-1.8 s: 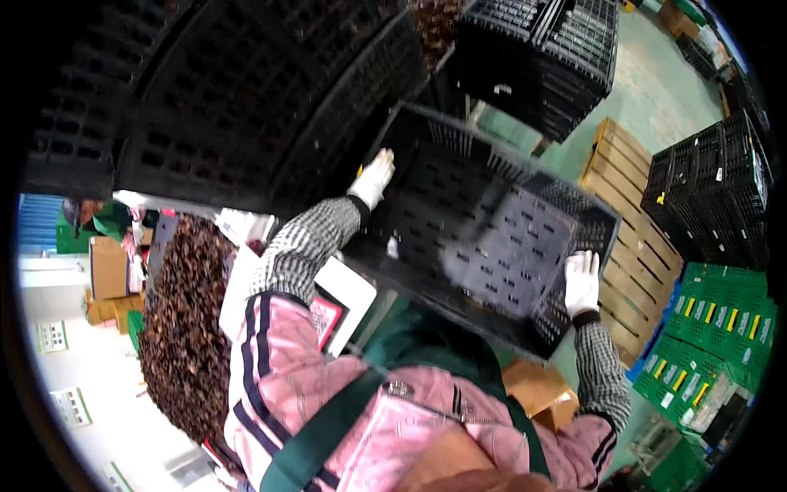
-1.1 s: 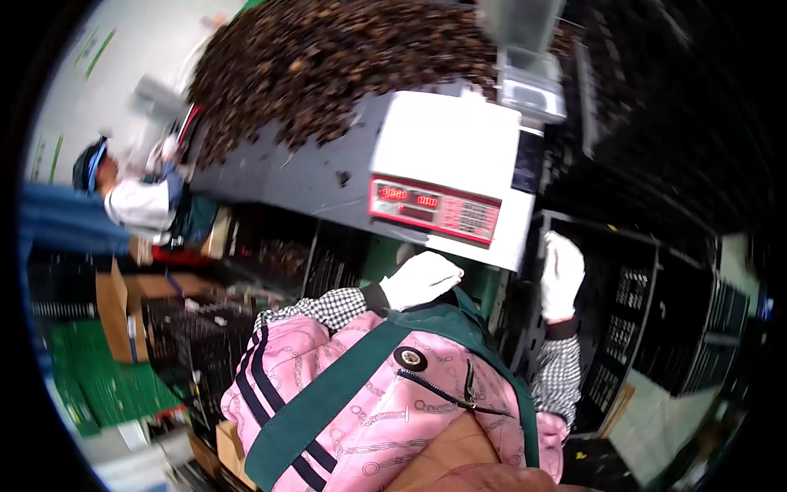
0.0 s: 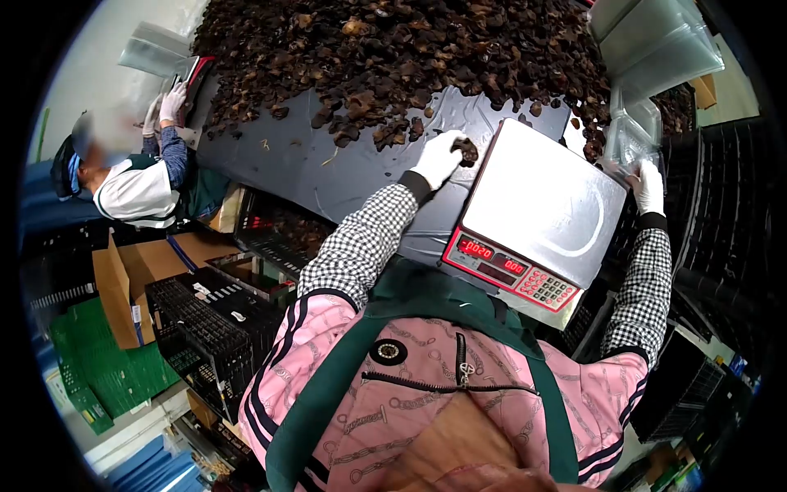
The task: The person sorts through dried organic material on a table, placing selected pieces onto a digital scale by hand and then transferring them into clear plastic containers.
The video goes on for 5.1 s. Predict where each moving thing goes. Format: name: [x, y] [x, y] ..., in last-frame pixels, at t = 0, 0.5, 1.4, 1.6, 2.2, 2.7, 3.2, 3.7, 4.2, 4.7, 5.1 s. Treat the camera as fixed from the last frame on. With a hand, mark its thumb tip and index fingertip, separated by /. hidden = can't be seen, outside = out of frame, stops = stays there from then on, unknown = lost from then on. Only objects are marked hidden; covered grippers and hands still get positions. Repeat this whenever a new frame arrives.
clear plastic clamshell container: [631, 138] [573, 212] [545, 193] stops
dark dried fungus clump: [465, 151] [488, 175] [548, 214] stops
flat tan fungus piece: hidden hidden hidden hidden [347, 119] [375, 149] hidden hidden hidden hidden hidden
ruffled dark fungus pieces: hidden hidden [399, 154] [393, 180] [393, 180] [393, 180] [393, 180] [421, 172] [399, 180] [426, 210] [422, 210]
left hand: [464, 151]/[468, 138] [478, 190]/[494, 163] [397, 190]/[408, 175] [360, 119]/[360, 104] [336, 127]/[349, 124] [359, 162]/[368, 156] [292, 234]/[281, 232] [390, 191]/[399, 176] [380, 184]/[386, 165] [423, 142]/[429, 132] [420, 176]/[431, 165]
right hand: [630, 175]/[638, 169] [560, 238]/[553, 210] [411, 208]/[409, 197] [408, 178]/[408, 168] [391, 166]/[385, 160] [370, 172]/[393, 142] [416, 182]/[423, 162] [433, 170]/[431, 165] [408, 180]/[413, 169] [439, 186]/[430, 177] [442, 181]/[424, 178]

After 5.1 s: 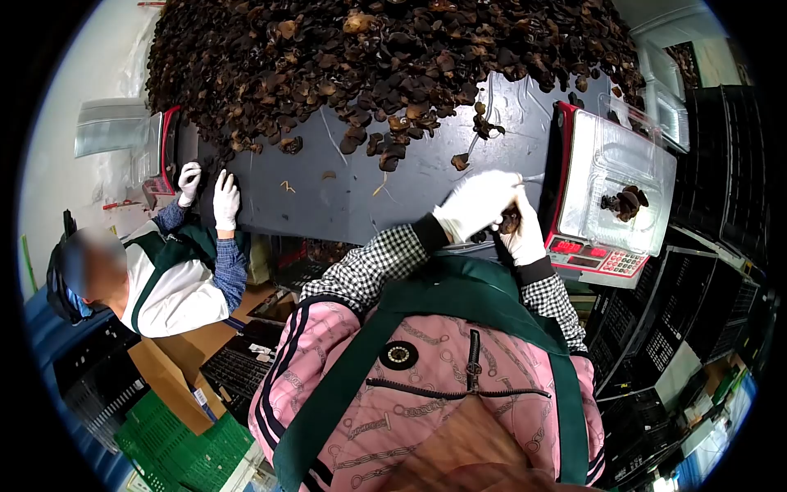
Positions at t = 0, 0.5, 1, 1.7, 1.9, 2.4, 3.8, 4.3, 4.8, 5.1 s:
ruffled dark fungus pieces: [509, 221] [516, 229] [652, 225] [628, 209] hidden hidden hidden hidden hidden hidden
brown dried fungus piece: hidden hidden hidden hidden hidden hidden [407, 165] [613, 199] hidden hidden
dark dried fungus handful: hidden hidden hidden hidden hidden hidden [361, 107] [574, 173] hidden hidden
left hand: [508, 191]/[515, 176] [511, 171]/[517, 161] [474, 221]/[482, 210] [521, 225]/[533, 213] [613, 236]/[639, 215] [392, 146]/[383, 134] [365, 110]/[357, 96] [578, 177]/[579, 158] [637, 235]/[645, 214] [447, 123]/[439, 106]
right hand: [522, 187]/[502, 187] [519, 207]/[518, 168] [646, 209]/[655, 199] [634, 206]/[644, 187] [661, 217]/[657, 193] [636, 220]/[639, 193] [421, 163]/[416, 160] [620, 211]/[621, 200] [655, 227]/[665, 205] [635, 219]/[641, 198]

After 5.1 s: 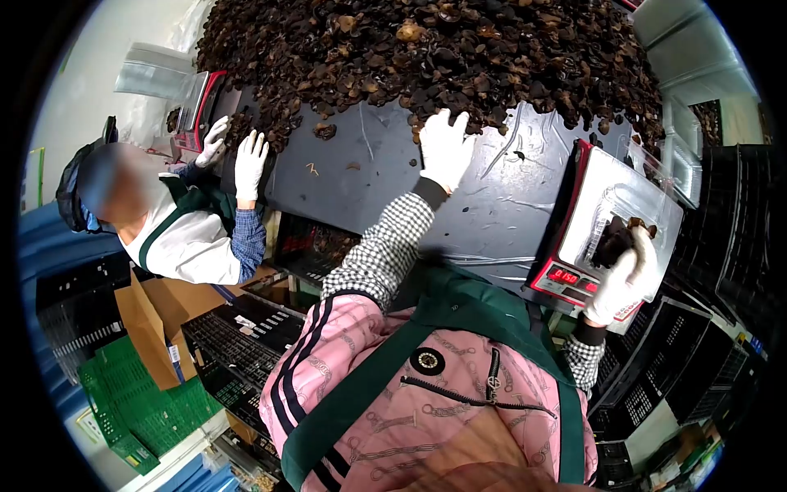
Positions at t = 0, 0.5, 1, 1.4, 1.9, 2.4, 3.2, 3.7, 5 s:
small bunch of brown fungus pieces: hidden hidden hidden hidden [474, 134] [511, 157] [508, 156] [497, 174] [512, 234]
left hand: [474, 139]/[470, 121] [452, 123]/[452, 103] [446, 180]/[446, 168] [493, 163]/[499, 155] [407, 182]/[405, 172] [445, 116]/[440, 105] [443, 130]/[445, 112] [439, 127]/[446, 119] [449, 203]/[458, 192]
right hand: [632, 251]/[640, 231] [491, 132]/[489, 114] [514, 185]/[515, 178] [511, 195]/[513, 185] [469, 157]/[467, 143] [523, 165]/[513, 150] [517, 153]/[508, 146] [497, 158]/[491, 156] [518, 211]/[505, 209]

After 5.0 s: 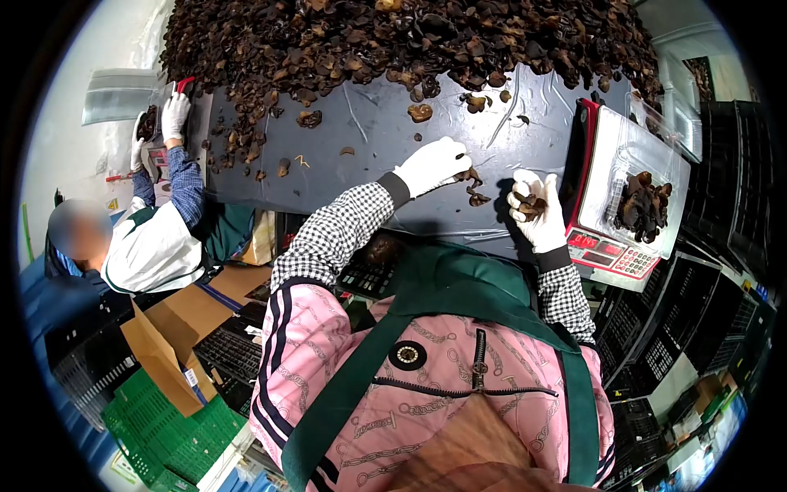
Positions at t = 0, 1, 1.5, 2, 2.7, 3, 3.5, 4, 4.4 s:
clear plastic clamshell container: [644, 187] [644, 187] [644, 187] [644, 187] [644, 187] [644, 187] [637, 176] [650, 216] [631, 212]
curled brown fungus piece: hidden [406, 189] [603, 196] [653, 197] [669, 199] [645, 167] [621, 104] [633, 158] [599, 221]
left hand: [456, 178]/[464, 164] [403, 196]/[403, 180] [601, 210]/[612, 183] [646, 207]/[660, 180] [664, 210]/[673, 178] [649, 183]/[650, 157] [629, 117]/[627, 115] [641, 176]/[637, 160] [602, 231]/[603, 210]
right hand: [533, 179]/[520, 179] [522, 210]/[534, 203] [650, 254]/[663, 240] [683, 218]/[678, 206] [676, 229]/[688, 210] [691, 223]/[696, 209] [673, 157]/[684, 142] [683, 240]/[688, 218] [653, 259]/[646, 253]

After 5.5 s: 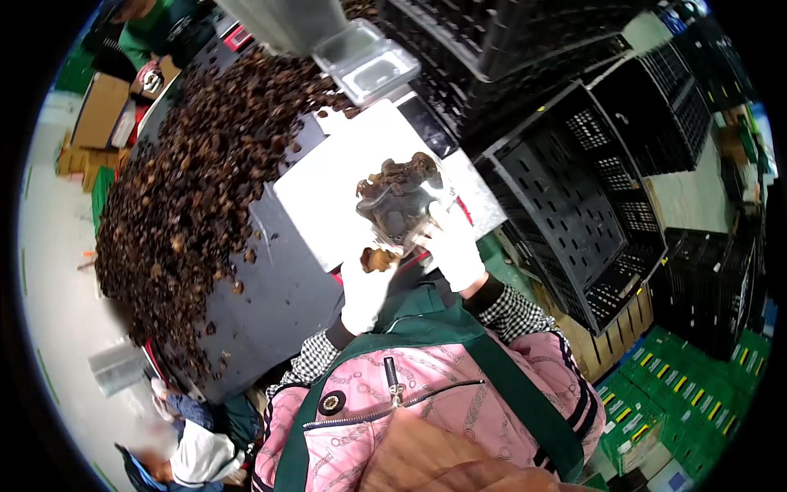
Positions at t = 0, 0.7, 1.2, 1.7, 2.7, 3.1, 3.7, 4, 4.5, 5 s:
clear plastic clamshell container: [366, 64] [366, 64] [366, 64] [362, 63] [336, 185] stops
curled brown fungus piece: [376, 260] [369, 248] [352, 254] [309, 296] hidden hidden hidden hidden hidden hidden
left hand: [396, 257]/[382, 254] [390, 247]/[382, 241] [371, 251]/[362, 247] [322, 283]/[321, 285] [257, 252]/[253, 248] [262, 334]/[258, 330] [223, 274]/[218, 270] [243, 345]/[240, 343] [221, 275]/[212, 273] [217, 301]/[218, 275]
right hand: [442, 220]/[439, 201] [560, 149]/[564, 156] [411, 93]/[398, 81] [392, 76]/[388, 71] [348, 252]/[332, 238] [273, 301]/[263, 298] [264, 300]/[255, 296] [268, 297]/[260, 292] [270, 295]/[265, 291] [265, 292]/[266, 290]

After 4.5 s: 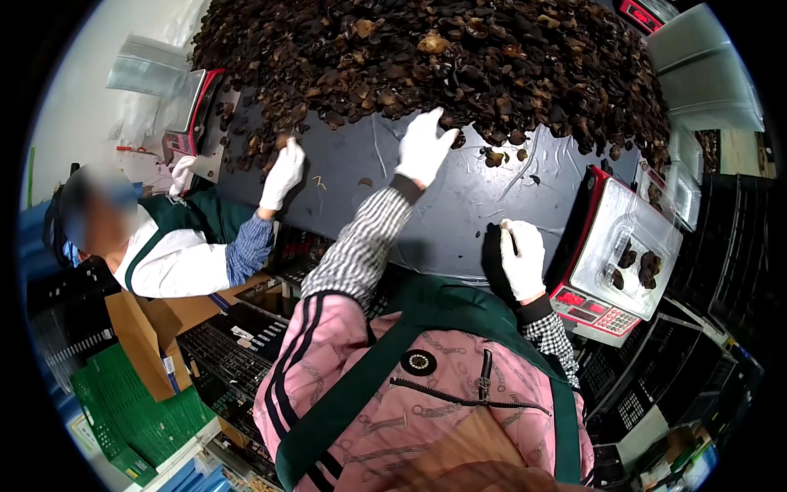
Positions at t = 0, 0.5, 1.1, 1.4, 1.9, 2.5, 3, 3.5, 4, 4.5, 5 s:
dark dried fungus cluster: [453, 133] [472, 164] [477, 197] [476, 195] [497, 159] [543, 224] [647, 281] hidden hidden hidden hidden
handful of dark fungus pieces: hidden hidden hidden hidden hidden hidden hidden [487, 202] [516, 221] [501, 212] [521, 237]
large golden fungus piece: [432, 43] [432, 43] [432, 43] [432, 43] [432, 43] [432, 43] [432, 43] [432, 43] [434, 39] [410, 195] hidden
left hand: [451, 135]/[437, 117] [461, 175]/[476, 147] [365, 291]/[368, 272] [407, 223]/[405, 214] [454, 137]/[455, 117] [538, 153]/[539, 140] [509, 190]/[516, 167] [477, 122]/[484, 112] [449, 61]/[457, 46] [410, 195]/[416, 186] [382, 268]/[380, 254]
right hand: [503, 233]/[504, 224] [501, 223]/[501, 222] [482, 213]/[488, 198] [477, 204]/[483, 197] [500, 168]/[506, 156] [556, 212]/[547, 197] [642, 282]/[657, 270] [609, 262]/[625, 244] [541, 198]/[520, 183] [535, 215]/[525, 185] [555, 246]/[550, 226]

